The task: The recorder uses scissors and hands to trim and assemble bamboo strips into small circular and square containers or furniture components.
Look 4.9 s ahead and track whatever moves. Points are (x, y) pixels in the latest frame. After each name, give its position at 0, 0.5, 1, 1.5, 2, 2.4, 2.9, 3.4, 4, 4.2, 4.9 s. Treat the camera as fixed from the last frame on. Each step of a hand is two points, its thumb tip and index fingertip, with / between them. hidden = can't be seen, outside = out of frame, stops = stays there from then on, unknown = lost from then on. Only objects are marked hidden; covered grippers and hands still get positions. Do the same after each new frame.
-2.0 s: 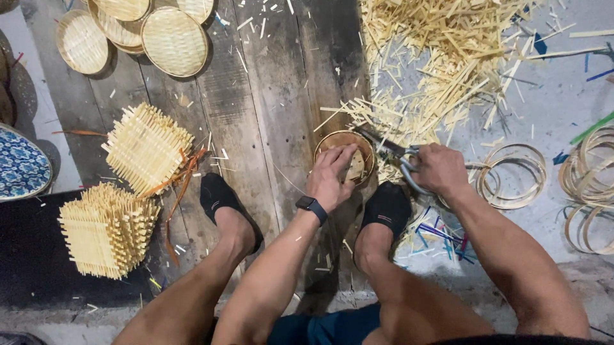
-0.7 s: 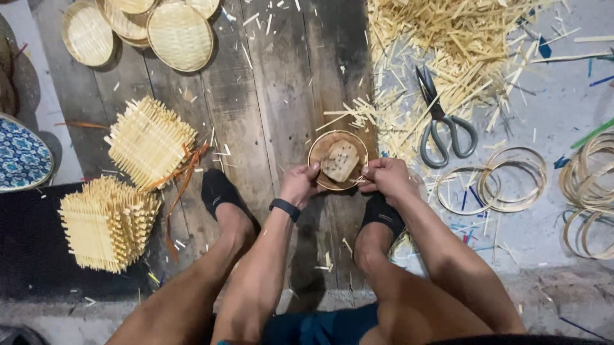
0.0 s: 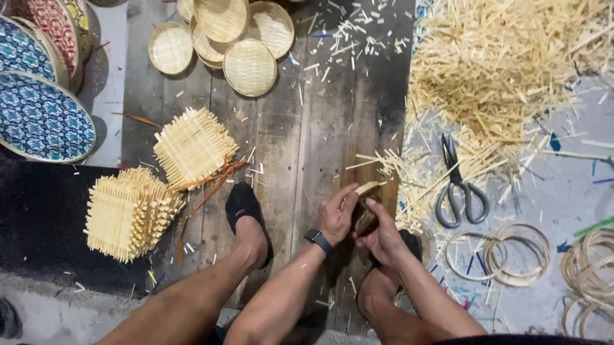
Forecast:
round wooden mold: (366, 218) (417, 234) (370, 210) (343, 199) (345, 203) (344, 213) hidden hidden hidden hidden hidden
small round bamboo tray: (363, 191) (330, 228) outside stops
woven bamboo piece: hidden hidden hidden hidden hidden (306, 181) (345, 198) (346, 199) (343, 197) (343, 200) (356, 217)
woven bamboo mat: hidden hidden hidden (195, 136) (200, 132) (275, 106) stops
woven bamboo mat: hidden hidden hidden hidden hidden hidden hidden (333, 188) (222, 171) stops
thin bamboo ring: (474, 256) (474, 256) (474, 256) (474, 256) (474, 256) (474, 256) (474, 256) (474, 256) (474, 256) (474, 256) (499, 260)
left hand: (353, 195)/(355, 185) (326, 195)/(325, 191) (362, 193)/(357, 200) (204, 162)/(191, 137) (188, 131)/(190, 128) (319, 201)/(319, 201) (318, 193)/(305, 182) (304, 193)/(301, 192) (316, 196)/(305, 186) (320, 200)/(316, 196) (312, 188)/(294, 171)
right hand: (370, 203)/(360, 209) (438, 226)/(412, 229) (400, 212)/(381, 209) (366, 208)/(361, 205) (370, 210)/(366, 210) (399, 193)/(379, 193) (368, 209)/(375, 203) (382, 203)/(386, 199) (370, 205)/(373, 203) (369, 207)/(376, 208) (511, 240)/(520, 238)

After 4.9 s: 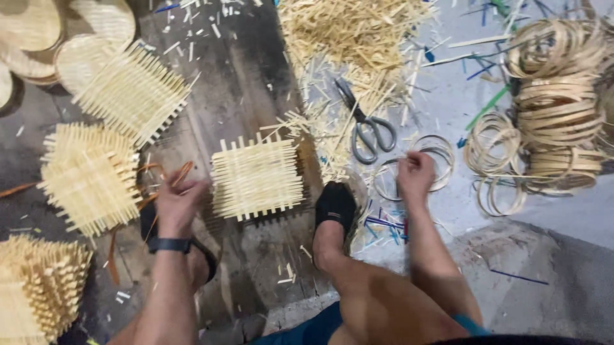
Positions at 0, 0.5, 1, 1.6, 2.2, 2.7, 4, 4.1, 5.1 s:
thin bamboo ring: (401, 179) (378, 178) (319, 266) (260, 209) (249, 185) (265, 172) (265, 178) (266, 177) (266, 166)
left hand: (207, 183)/(182, 172) (213, 161)/(198, 148) (244, 158)/(261, 206) (188, 166)/(204, 181) (204, 155)/(213, 171) (236, 171)/(231, 167) (238, 170)/(229, 164) (244, 167)/(234, 158) (256, 139)/(254, 144)
right hand: (400, 159)/(406, 155) (380, 157)/(379, 151) (281, 217)/(271, 208) (301, 129)/(286, 149) (292, 161)/(287, 167) (293, 162)/(297, 155) (290, 163)/(296, 159) (288, 169)/(294, 165) (274, 144)/(284, 149)

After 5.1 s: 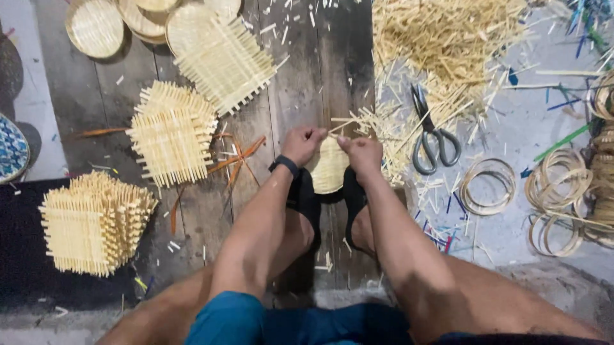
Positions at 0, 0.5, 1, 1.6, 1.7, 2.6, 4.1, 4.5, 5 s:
large metal scissors: (429, 128) (429, 128) (423, 131) (419, 140) (411, 158) (406, 171) (394, 154) stops
round wooden mold: hidden hidden (326, 168) (352, 140) (345, 155) (353, 151) (365, 152) (360, 157) (358, 156)
woven bamboo piece: (328, 165) (334, 180) (344, 177) (374, 132) (367, 147) (373, 142) (389, 143) (382, 149) (381, 147)
left hand: (324, 135)/(319, 140) (325, 148)/(325, 140) (337, 195)/(333, 178) (363, 158)/(368, 134) (358, 161)/(366, 138) (368, 163)/(334, 131) (364, 171)/(366, 140) (355, 175)/(370, 146) (369, 173)/(370, 146)
right hand: (340, 143)/(348, 149) (541, 110)/(552, 113) (431, 166)/(443, 152) (425, 176)/(435, 160) (421, 181)/(429, 171) (406, 188)/(418, 181) (407, 165)/(423, 158) (407, 166)/(426, 158) (408, 166)/(418, 157)

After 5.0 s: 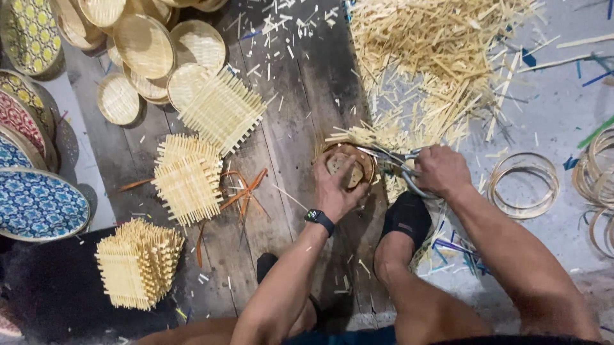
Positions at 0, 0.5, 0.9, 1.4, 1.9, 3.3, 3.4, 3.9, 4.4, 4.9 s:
large metal scissors: (399, 160) (402, 159) (396, 160) (391, 160) (391, 159) (434, 136) stops
round wooden mold: (346, 171) (346, 169) (340, 167) (342, 168) (348, 170) (349, 178) (348, 175) (351, 174) (356, 191) (383, 183)
woven bamboo piece: (345, 169) (344, 167) (338, 167) (341, 167) (345, 170) (347, 180) (346, 178) (346, 177) (340, 170) (321, 190)
thin bamboo ring: hidden hidden hidden hidden hidden (349, 180) (348, 177) (349, 176) (338, 181) (327, 185)
left hand: (362, 186)/(357, 159) (360, 182)/(339, 147) (347, 177)/(331, 148) (343, 186)/(353, 152) (336, 188)/(364, 165) (327, 181)/(332, 179) (325, 179)/(331, 177) (332, 183)/(334, 179) (344, 164)/(342, 158) (319, 153)/(321, 157)
right hand: (412, 170)/(424, 159) (410, 172)/(431, 161) (405, 171)/(427, 158) (400, 171)/(422, 154) (406, 172)/(423, 159) (376, 177)/(373, 179) (375, 177)/(373, 178) (372, 181)/(373, 188) (348, 200)/(364, 179) (376, 196)/(386, 178)

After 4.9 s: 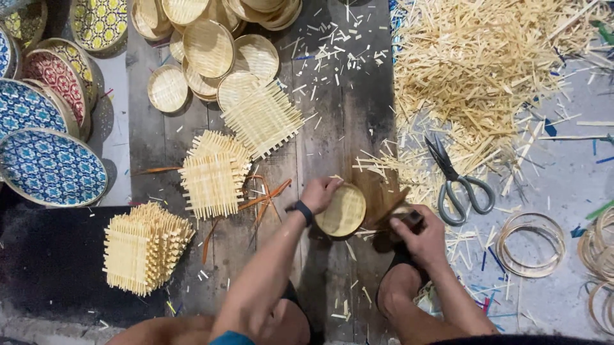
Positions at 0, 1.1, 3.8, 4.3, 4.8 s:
round wooden mold: (398, 215) (362, 213) hidden hidden hidden
woven bamboo piece: (341, 210) hidden outside stops
thin bamboo ring: hidden hidden (478, 158) (405, 153) (366, 181)
left hand: (340, 178)/(339, 183) (249, 151)/(228, 144) (441, 189)/(446, 194) (359, 149)/(382, 201) (314, 159)/(324, 168)
right hand: (390, 225)/(401, 210) (381, 218)/(380, 215) (503, 134)/(503, 142) (431, 192)/(408, 169) (425, 152)/(405, 166)

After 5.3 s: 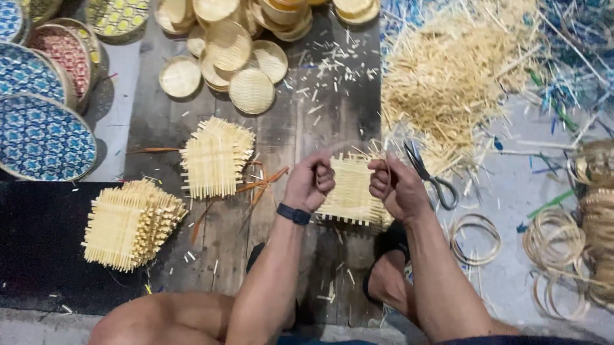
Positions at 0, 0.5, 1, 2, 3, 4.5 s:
thin bamboo ring: (353, 163) (345, 187) (344, 188) (352, 195) (355, 201) (351, 193)
left hand: (324, 155)/(322, 165) (320, 179)/(318, 177) (321, 182)/(317, 178) (349, 175)/(349, 168) (356, 171)/(352, 174) (348, 165)/(343, 169)
right hand: (390, 156)/(375, 170) (368, 185)/(371, 183) (370, 181)/(373, 178) (352, 203)/(354, 212) (372, 190)/(374, 192) (362, 215)/(352, 210)

